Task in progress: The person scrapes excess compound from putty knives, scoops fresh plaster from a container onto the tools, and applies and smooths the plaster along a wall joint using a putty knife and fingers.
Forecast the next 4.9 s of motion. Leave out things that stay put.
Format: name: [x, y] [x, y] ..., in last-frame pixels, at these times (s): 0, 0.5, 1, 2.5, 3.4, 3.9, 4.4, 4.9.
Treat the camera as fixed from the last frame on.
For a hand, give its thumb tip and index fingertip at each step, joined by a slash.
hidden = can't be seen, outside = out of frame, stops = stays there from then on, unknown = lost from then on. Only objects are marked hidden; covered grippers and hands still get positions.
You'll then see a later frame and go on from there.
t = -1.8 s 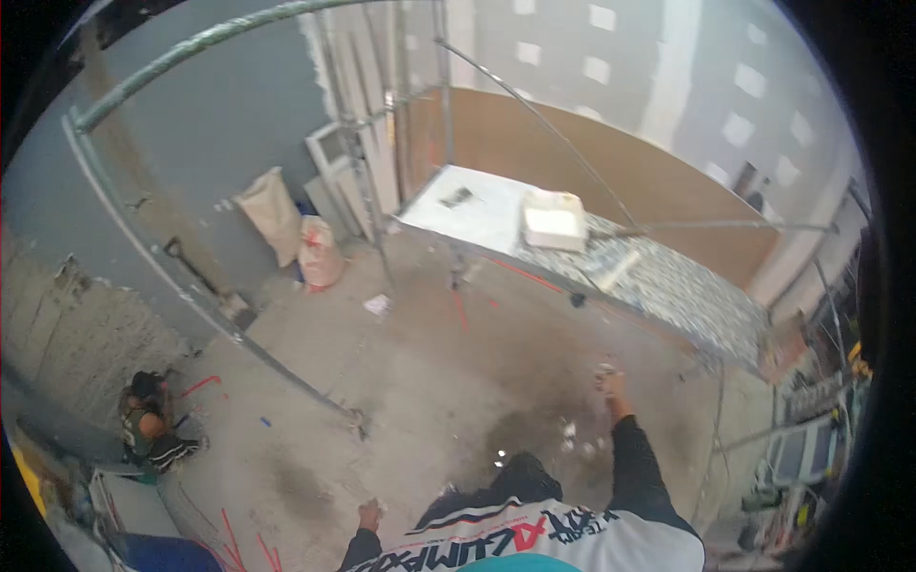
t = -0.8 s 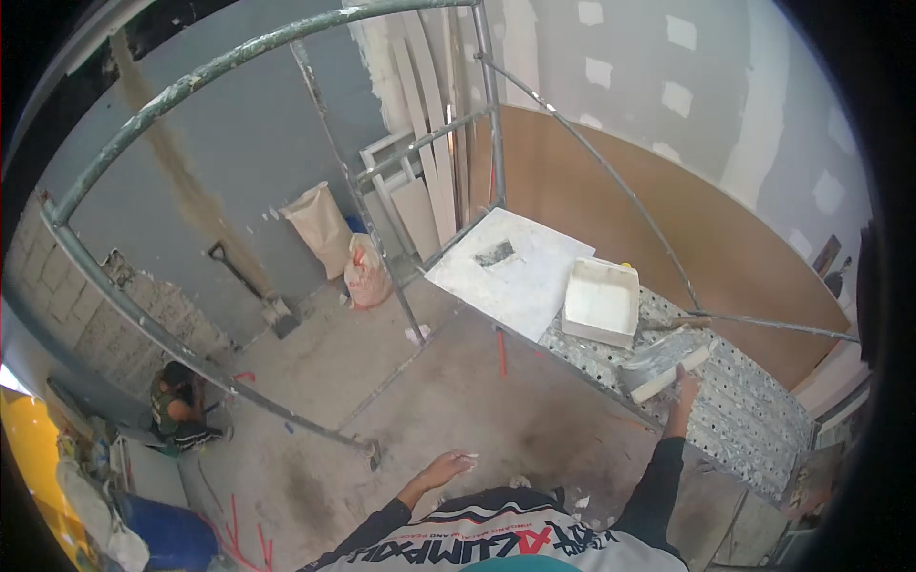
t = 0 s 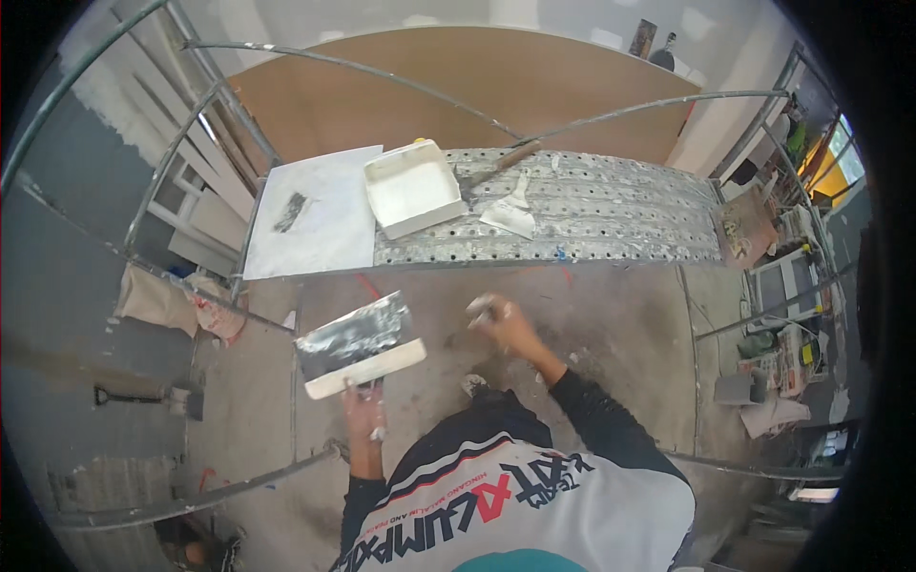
wide taping blade with long pale grip: [359, 346] [358, 374] [357, 369] [255, 322] [289, 284] [262, 255] stops
putty knife with white plaster-coated handle: [511, 210] [511, 210] [533, 184] [288, 282] [411, 264] [333, 243] [254, 262] [243, 300]
left hand: [346, 379]/[351, 366] [327, 390]/[339, 371] [337, 388]/[346, 376] [242, 325]/[259, 315] [266, 284]/[272, 287] [241, 252]/[239, 259] [274, 285]/[284, 279] [264, 323]/[269, 322]
right hand: [474, 320]/[475, 304] [523, 189]/[513, 179] [557, 214]/[556, 188] [343, 294]/[325, 279] [438, 305]/[449, 277] [370, 273]/[375, 250] [287, 283]/[291, 258] [331, 222]/[302, 206]

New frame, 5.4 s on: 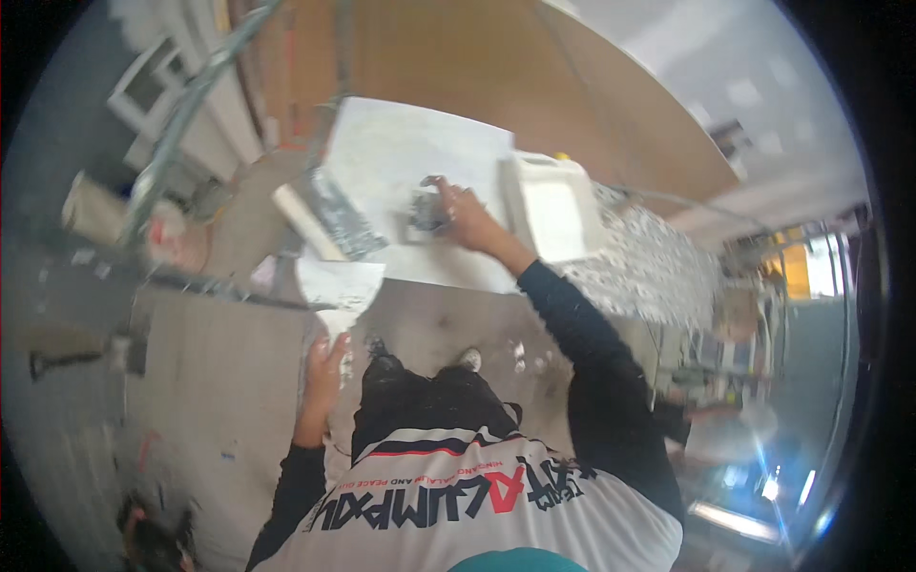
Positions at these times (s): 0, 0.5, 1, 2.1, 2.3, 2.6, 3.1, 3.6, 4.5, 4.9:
putty knife with white plaster-coated handle: [339, 302] [533, 327] [583, 308] [585, 307] [589, 304] [584, 307] [586, 305] stops
small rectangular metal scraper: [426, 214] [600, 405] [611, 333] [602, 304] [608, 306] [599, 299] [606, 309] [606, 308] stops
left hand: [337, 336]/[336, 330] [519, 347]/[517, 341] [581, 324]/[577, 325] [590, 330]/[587, 336] [585, 335]/[585, 336] [585, 336]/[587, 335] [589, 334]/[589, 334] [584, 333]/[584, 330] [583, 328]/[580, 327] [586, 321]/[582, 320]
right hand: [435, 236]/[437, 181] [611, 402]/[599, 382] [615, 345]/[616, 327] [602, 321]/[601, 303] [597, 328]/[596, 309] [600, 317]/[597, 302] [587, 316]/[589, 293] [589, 326]/[588, 305] [596, 331]/[599, 321] [595, 319]/[598, 312]

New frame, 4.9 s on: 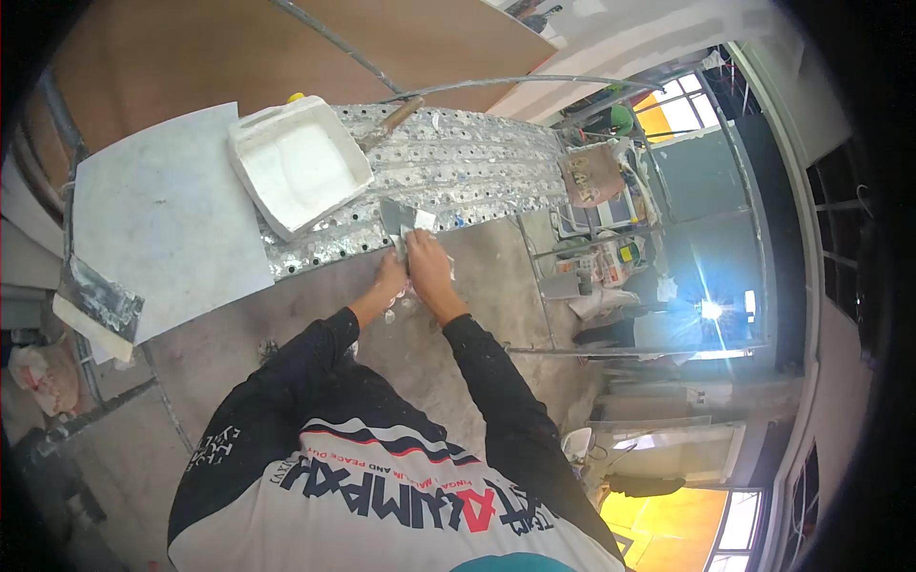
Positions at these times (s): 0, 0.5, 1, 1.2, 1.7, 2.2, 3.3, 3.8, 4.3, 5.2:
putty knife with white plaster-coated handle: [398, 229] [393, 243] [390, 248] [393, 249] [393, 250] [389, 249] [357, 286] [347, 277] [385, 254] [395, 249]
small rectangular metal scraper: [418, 223] [413, 244] [408, 255] [430, 238] [415, 238] [401, 238] [462, 230] [437, 279] [475, 275] [433, 260]
left hand: [409, 251]/[405, 252] [392, 256]/[400, 265] [390, 260]/[398, 274] [390, 259]/[397, 274] [391, 263]/[398, 279] [394, 264]/[402, 280] [341, 301]/[349, 310] [331, 302]/[327, 297] [389, 279]/[370, 264] [401, 265]/[400, 269]
right hand: [412, 248]/[412, 240] [418, 275]/[415, 259] [416, 265]/[413, 249] [426, 247]/[422, 232] [416, 245]/[414, 229] [406, 252]/[402, 233] [468, 216]/[475, 213] [440, 258]/[442, 256] [474, 282]/[478, 268] [421, 257]/[420, 244]

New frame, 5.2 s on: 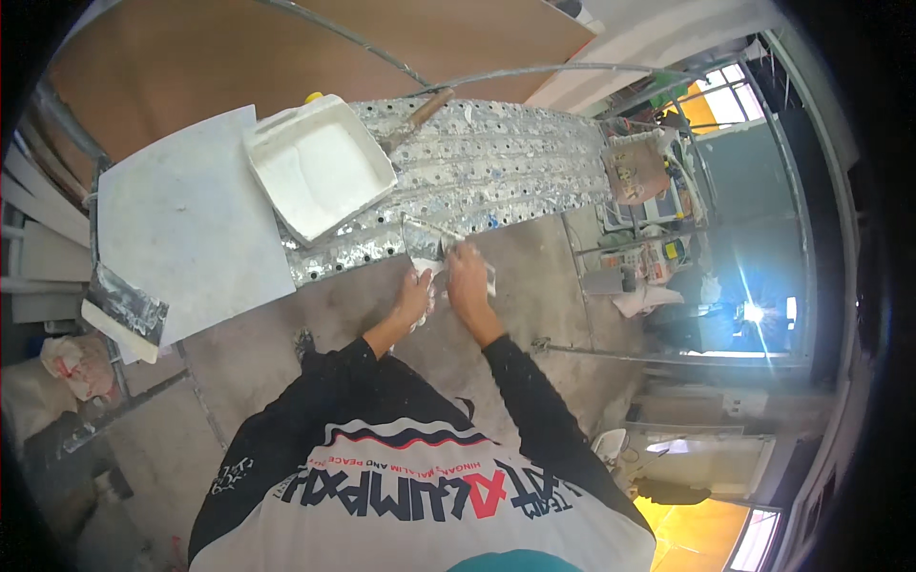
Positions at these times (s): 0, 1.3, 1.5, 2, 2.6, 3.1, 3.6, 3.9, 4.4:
small rectangular metal scraper: [465, 263] [447, 260] [435, 232] [440, 253] [436, 230] [423, 239] [437, 258] [436, 262] [424, 226]
right hand: [453, 260]/[452, 246] [430, 253]/[427, 238] [427, 240]/[424, 222] [429, 258]/[419, 241] [425, 239]/[418, 220] [417, 239]/[411, 224] [427, 266]/[416, 247] [422, 266]/[416, 250] [422, 232]/[415, 218]

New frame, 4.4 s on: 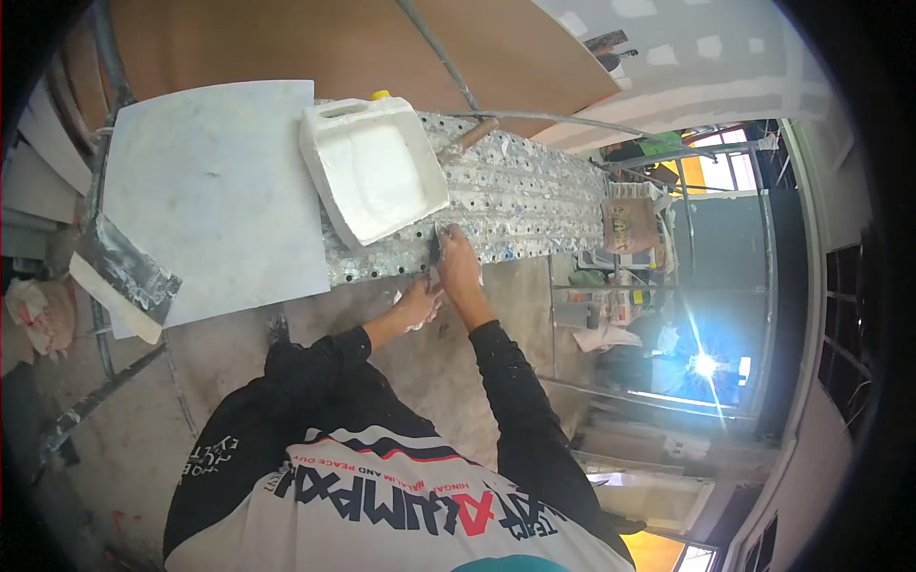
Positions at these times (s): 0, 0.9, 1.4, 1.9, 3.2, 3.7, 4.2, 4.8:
small rectangular metal scraper: [449, 246] [457, 267] [470, 285] [467, 279] [459, 301] [466, 292] [468, 277] [467, 270]
left hand: [442, 285]/[443, 291] [440, 291]/[440, 294] [442, 285]/[442, 291] [440, 286]/[438, 289] [425, 275]/[430, 282] stops
right hand: [448, 251]/[442, 237] [449, 268]/[448, 254] [454, 275]/[452, 259] [447, 273]/[448, 259] [436, 289]/[438, 274] [449, 275]/[451, 268] [453, 278]/[454, 267] [459, 268]/[457, 260]

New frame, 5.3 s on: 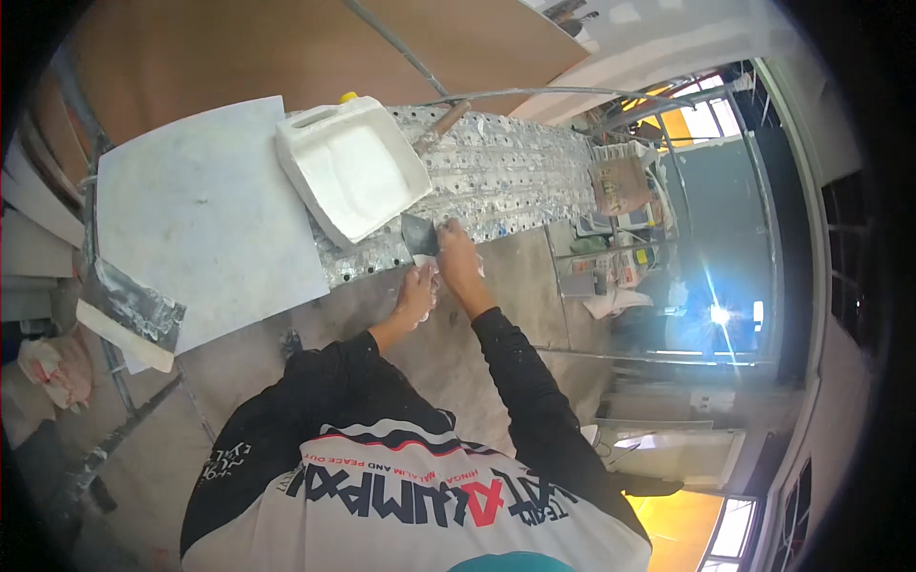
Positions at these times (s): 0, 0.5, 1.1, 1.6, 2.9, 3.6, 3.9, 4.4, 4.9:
putty knife with white plaster-coated handle: [421, 246] [426, 248] [425, 246] [445, 255] [418, 256] [428, 264] [482, 260] [522, 238] [507, 216]
small rectangular metal scraper: [452, 242] [467, 266] [480, 258] [515, 295] [437, 232] [525, 237] [502, 253] [490, 262] [547, 260]
left hand: [430, 262]/[436, 275] [424, 261]/[430, 272] [420, 259]/[426, 268] [430, 280]/[424, 250] [427, 279]/[407, 263] [422, 294]/[407, 276] [453, 294]/[457, 268] [505, 264]/[517, 243] [488, 233]/[496, 209]
right hand: [441, 247]/[440, 236] [445, 270]/[445, 259] [461, 246]/[462, 241] [517, 304]/[519, 288] [432, 244]/[427, 230] [540, 229]/[546, 222] [524, 226]/[502, 227] [506, 227]/[484, 238] [554, 247]/[548, 240]

